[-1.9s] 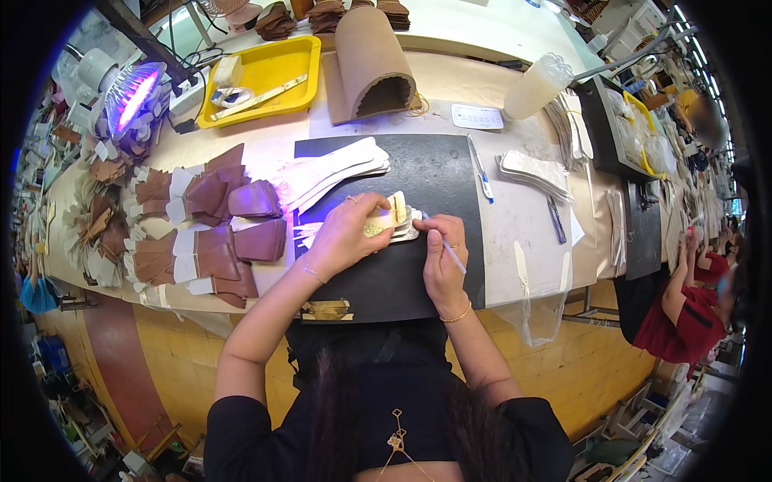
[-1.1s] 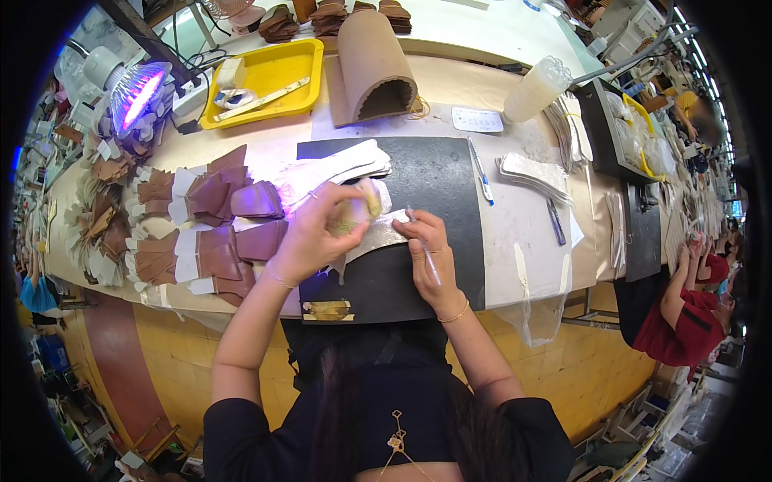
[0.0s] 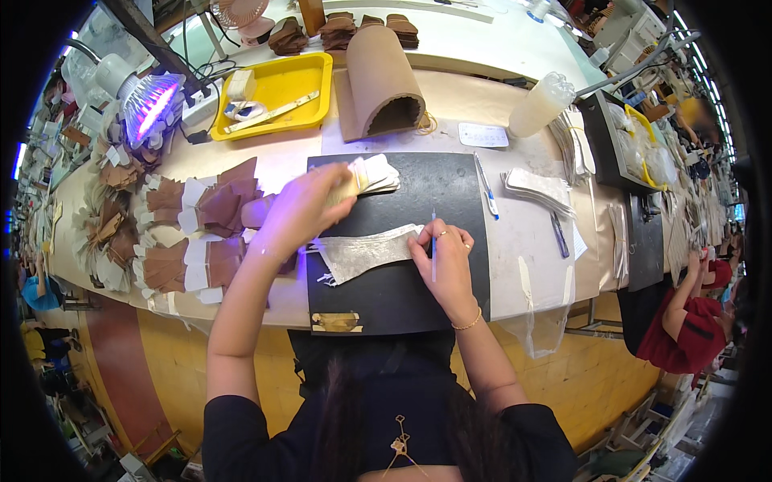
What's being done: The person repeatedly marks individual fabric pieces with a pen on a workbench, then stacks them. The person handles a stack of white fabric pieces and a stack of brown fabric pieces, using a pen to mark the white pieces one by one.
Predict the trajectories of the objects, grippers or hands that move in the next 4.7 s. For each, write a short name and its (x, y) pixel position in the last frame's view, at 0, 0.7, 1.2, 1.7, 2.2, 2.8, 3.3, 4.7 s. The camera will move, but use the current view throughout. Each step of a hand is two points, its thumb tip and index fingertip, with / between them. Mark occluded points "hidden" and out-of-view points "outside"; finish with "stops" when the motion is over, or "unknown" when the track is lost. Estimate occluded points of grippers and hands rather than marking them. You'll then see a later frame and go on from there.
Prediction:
thin translucent blue pen: (433, 245) (462, 256) (452, 257) (428, 273) (459, 258) (465, 252) (469, 251) (467, 257)
yellowish pattern template: (335, 189) (383, 246) (386, 247) (384, 245) (378, 233) (359, 185) (396, 243) (394, 235)
white fabric piece: (328, 189) (344, 185) (344, 185) (344, 185) (344, 185) hidden hidden hidden
white fabric piece: (368, 249) (368, 249) (368, 249) (368, 249) (368, 235) (340, 185) stops
left hand: (354, 204)/(349, 179) (396, 262)/(396, 251) (398, 262)/(398, 252) (399, 262)/(398, 251) (388, 243)/(384, 216) (375, 201)/(374, 188) (404, 262)/(405, 248) (406, 246)/(400, 221)
right hand: (409, 240)/(421, 239) (439, 247)/(448, 243) (428, 243)/(427, 240) (411, 260)/(415, 261) (439, 243)/(432, 241) (452, 241)/(443, 236) (462, 239)/(450, 233) (457, 245)/(444, 238)

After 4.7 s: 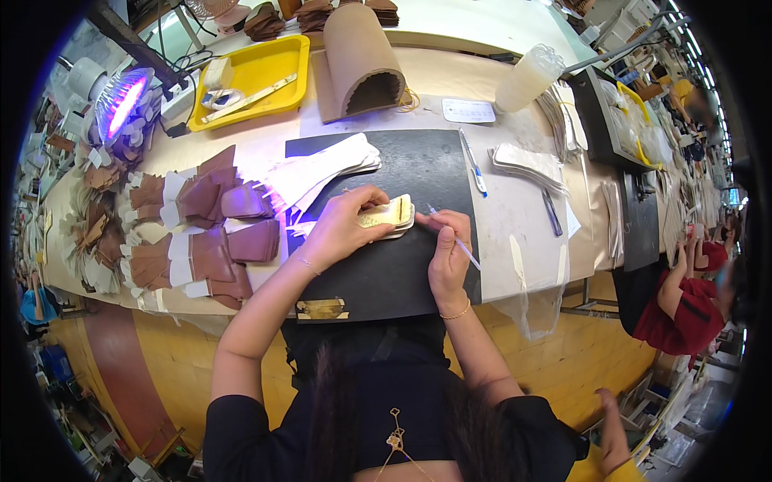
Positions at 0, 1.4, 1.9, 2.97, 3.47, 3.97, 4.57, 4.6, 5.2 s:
thin translucent blue pen: (455, 237) (448, 233) (448, 232) (445, 235) (445, 237) (420, 240) (446, 236) stops
yellowish pattern template: (378, 217) (340, 172) (381, 221) (381, 222) (377, 215) (328, 202) (371, 229) stops
white fabric piece: (362, 223) (322, 169) (321, 166) (321, 166) (321, 166) (321, 166) hidden hidden hidden
white fabric piece: hidden (360, 230) (360, 230) (360, 230) (361, 219) (318, 203) (321, 168) stops
left hand: (391, 227)/(383, 202) (352, 188)/(350, 173) (392, 237)/(394, 224) (396, 236)/(395, 225) (382, 227)/(378, 203) (335, 211)/(326, 195) (374, 243)/(375, 228) (376, 245)/(378, 230) (384, 243)/(385, 230)
right hand: (443, 225)/(430, 218) (431, 221)/(426, 210) (438, 220)/(429, 209) (417, 227)/(414, 229) (428, 222)/(418, 216) (406, 226)/(399, 216) (433, 223)/(422, 215) (433, 224)/(423, 215) (420, 222)/(414, 220)

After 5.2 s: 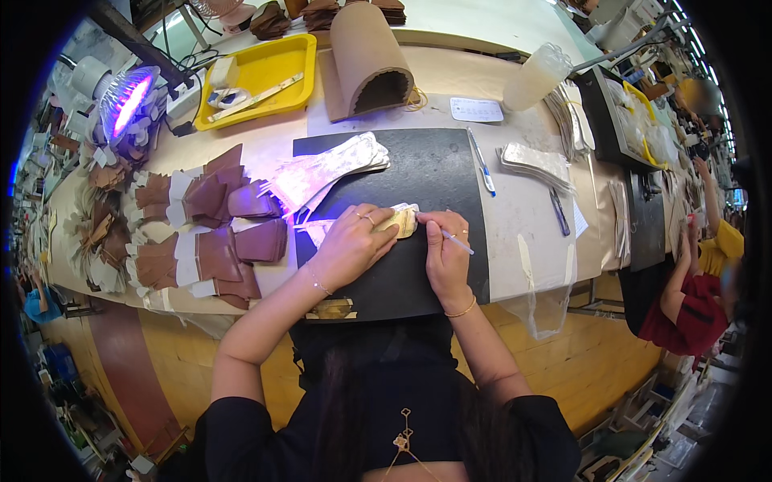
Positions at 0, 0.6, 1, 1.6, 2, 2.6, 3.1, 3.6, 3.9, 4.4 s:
thin translucent blue pen: (450, 236) (424, 256) (437, 240) (429, 247) (434, 250) (444, 240) (461, 235) (459, 233) (446, 230) (447, 245)
yellowish pattern template: (381, 225) (378, 222) (376, 221) (373, 221) (373, 224) (338, 150) (385, 222) stops
white fabric piece: (362, 229) (362, 229) (366, 224) (365, 223) (368, 225) (324, 164) stops
left hand: (392, 242)/(394, 229) (387, 239)/(390, 229) (382, 233)/(375, 215) (381, 235)/(377, 213) (379, 238)/(377, 216) (348, 158)/(345, 143) (395, 240)/(397, 226) stops
right hand: (429, 222)/(423, 219) (400, 242)/(407, 239) (418, 226)/(419, 217) (410, 233)/(410, 220) (417, 236)/(412, 222) (429, 226)/(419, 217) (449, 224)/(439, 212) (442, 221)/(433, 215) (425, 219)/(422, 218) (424, 230)/(421, 232)

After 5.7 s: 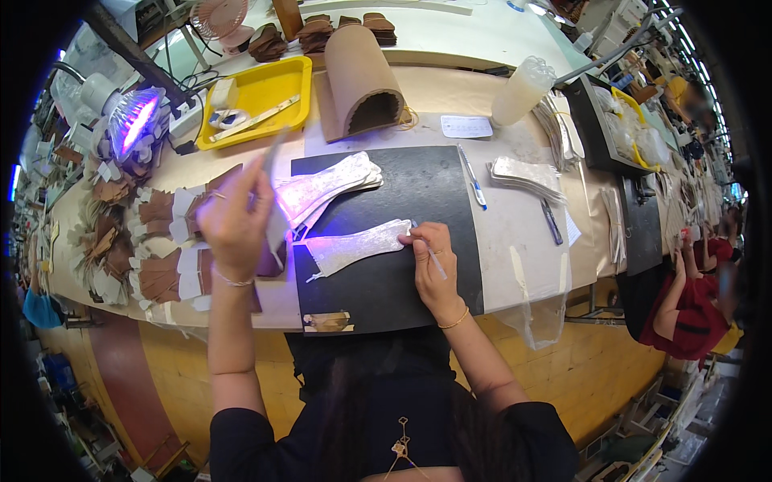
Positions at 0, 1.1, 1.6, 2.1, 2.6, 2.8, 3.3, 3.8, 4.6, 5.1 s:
thin translucent blue pen: (429, 252) (443, 245) (441, 245) (430, 248) (447, 250) (436, 245) (434, 246) (434, 246) (447, 245) (444, 244)
yellowish pattern template: (264, 175) (372, 243) (374, 242) (374, 241) (377, 236) (376, 225) (235, 128) (337, 181) (379, 237) (379, 236)
white fabric piece: (265, 193) (322, 185) (322, 185) (322, 185) (322, 185) (322, 185) (322, 185) hidden hidden hidden
white fabric piece: (358, 245) (358, 245) (358, 245) (358, 245) (358, 245) (358, 232) (229, 142) (320, 187) stops
left hand: (270, 178)/(269, 158) (379, 255)/(380, 241) (383, 256)/(384, 245) (385, 253)/(384, 244) (384, 247)/(383, 237) (373, 235)/(372, 227) (240, 130)/(244, 116) (351, 194)/(344, 184) (391, 255)/(390, 242) (392, 254)/(392, 241)
right hand: (411, 239)/(412, 233) (432, 233)/(422, 228) (426, 233)/(419, 231) (410, 238)/(408, 235) (431, 238)/(417, 243) (420, 234)/(412, 233) (415, 235)/(411, 233) (415, 235)/(412, 234) (434, 232)/(424, 228) (428, 233)/(420, 228)

